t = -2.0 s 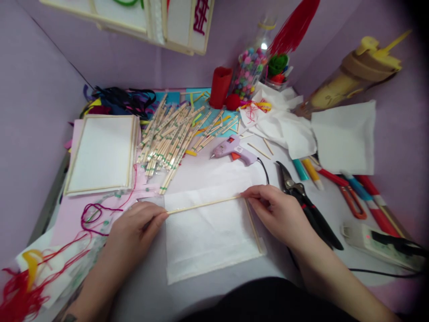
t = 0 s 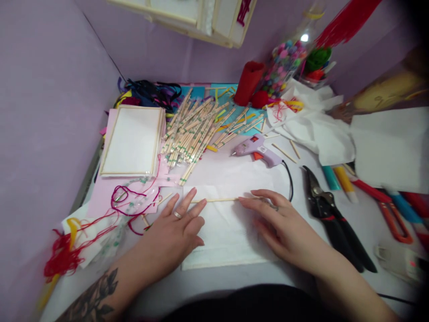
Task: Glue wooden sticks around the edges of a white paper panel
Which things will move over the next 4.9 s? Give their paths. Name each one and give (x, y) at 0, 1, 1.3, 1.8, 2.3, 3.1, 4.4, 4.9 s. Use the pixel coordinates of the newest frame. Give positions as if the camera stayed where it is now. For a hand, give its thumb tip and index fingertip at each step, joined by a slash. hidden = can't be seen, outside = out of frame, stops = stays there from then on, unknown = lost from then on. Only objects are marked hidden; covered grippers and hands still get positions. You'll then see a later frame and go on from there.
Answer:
left hand: (199, 234)/(198, 228) (182, 216)/(184, 205) (192, 223)/(194, 212) (195, 223)/(191, 214) (198, 225)/(206, 199) (195, 226)/(194, 189) (192, 224)/(190, 187) (192, 224)/(190, 187)
right hand: (261, 221)/(241, 201) (267, 213)/(250, 197) (260, 217)/(242, 200) (267, 212)/(253, 189) (283, 205)/(264, 191) (277, 204)/(260, 190) (282, 205)/(265, 194) (280, 206)/(263, 196)

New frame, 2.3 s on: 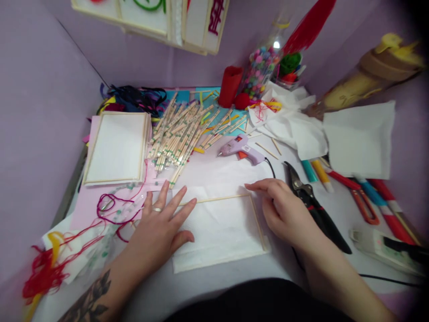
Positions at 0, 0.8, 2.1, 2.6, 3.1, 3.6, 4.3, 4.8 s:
left hand: (189, 228)/(195, 201) (186, 228)/(183, 191) (183, 227)/(179, 190) (183, 227)/(179, 190) (209, 252)/(208, 209) (211, 252)/(207, 206) (197, 236)/(191, 216) (199, 240)/(193, 209)
right hand: (266, 200)/(249, 188) (261, 200)/(245, 187) (265, 200)/(250, 191) (264, 201)/(248, 193) (242, 218)/(223, 198) stops

